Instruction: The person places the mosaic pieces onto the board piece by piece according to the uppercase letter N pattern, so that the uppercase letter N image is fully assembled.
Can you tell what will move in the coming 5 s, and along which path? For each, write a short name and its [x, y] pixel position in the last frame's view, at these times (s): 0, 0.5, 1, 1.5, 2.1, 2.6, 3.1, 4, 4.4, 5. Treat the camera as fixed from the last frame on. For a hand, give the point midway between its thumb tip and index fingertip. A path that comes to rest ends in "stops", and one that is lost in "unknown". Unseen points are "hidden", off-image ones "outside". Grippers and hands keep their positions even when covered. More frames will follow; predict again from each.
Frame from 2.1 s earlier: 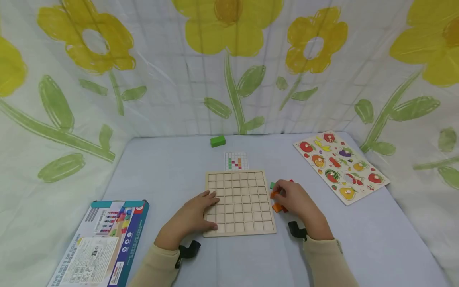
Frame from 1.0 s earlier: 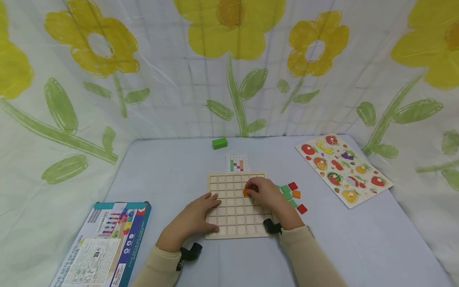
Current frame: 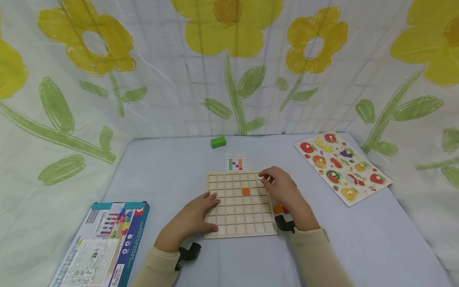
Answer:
orange square tile: [295, 192] [295, 192] [295, 192] [288, 186] [247, 197] stops
right hand: [258, 179] [294, 191] [294, 193] [285, 189] [245, 196] [244, 199] [244, 200] [276, 206] stops

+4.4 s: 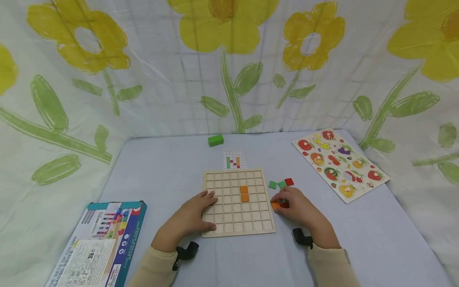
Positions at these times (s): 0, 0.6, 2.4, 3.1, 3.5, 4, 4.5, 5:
orange square tile: [275, 206] [276, 203] [245, 207] stops
red square tile: [299, 205] [299, 205] [299, 205] [299, 205] [300, 203] [305, 200] [269, 197] [246, 212]
right hand: [271, 207] [271, 204] [242, 207] [292, 194] [295, 203] [301, 203] [269, 197] [243, 212]

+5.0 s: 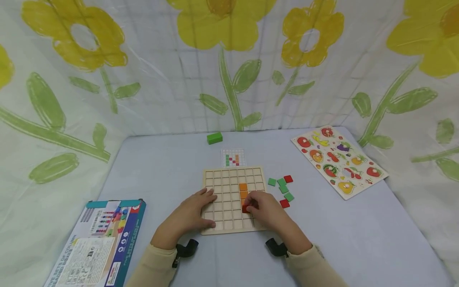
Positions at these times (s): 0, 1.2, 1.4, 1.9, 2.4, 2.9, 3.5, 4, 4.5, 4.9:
red square tile: [285, 203] [285, 203] [285, 203] [284, 203] [282, 203] [250, 196] [236, 202] stops
right hand: [243, 209] [253, 205] [277, 198] [282, 204] [280, 204] [248, 197] [232, 202] [233, 205] [237, 200] [283, 175]

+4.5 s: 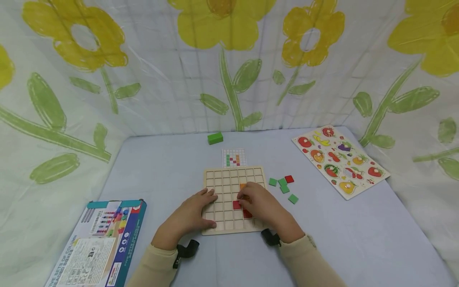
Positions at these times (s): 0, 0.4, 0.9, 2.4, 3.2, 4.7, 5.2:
red square tile: [289, 179] [289, 179] [289, 178] [227, 194] stops
green square tile: [293, 199] [293, 199] [293, 199] [293, 199] [293, 199] [282, 189] [219, 186]
right hand: [237, 200] [284, 175] [287, 178] [224, 193] [224, 197] [280, 189] [218, 184]

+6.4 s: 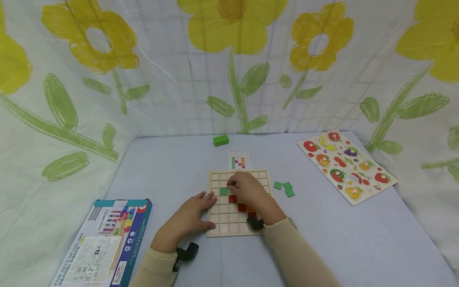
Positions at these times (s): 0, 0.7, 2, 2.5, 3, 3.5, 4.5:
green square tile: [278, 185] [277, 185] [236, 189] [223, 197] stops
right hand: [226, 187] [277, 184] [235, 187] [220, 197] [220, 198] [223, 196] [287, 193]

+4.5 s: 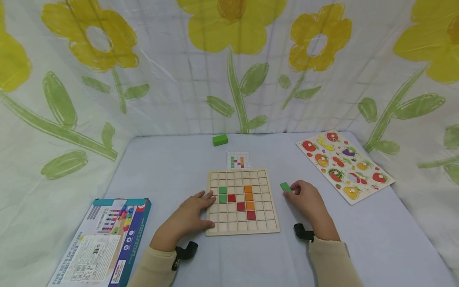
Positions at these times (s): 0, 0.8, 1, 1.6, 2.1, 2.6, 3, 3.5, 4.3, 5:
green square tile: [288, 191] [252, 189] [233, 195] [222, 208] stops
green square tile: [285, 186] [285, 186] [285, 186] [285, 186] [285, 186] [285, 186] [284, 185] [283, 185] [286, 184] [231, 204]
right hand: [286, 192] [251, 189] [232, 194] [219, 207] [220, 209] [221, 206] [260, 184] [283, 185] [283, 185] [229, 203]

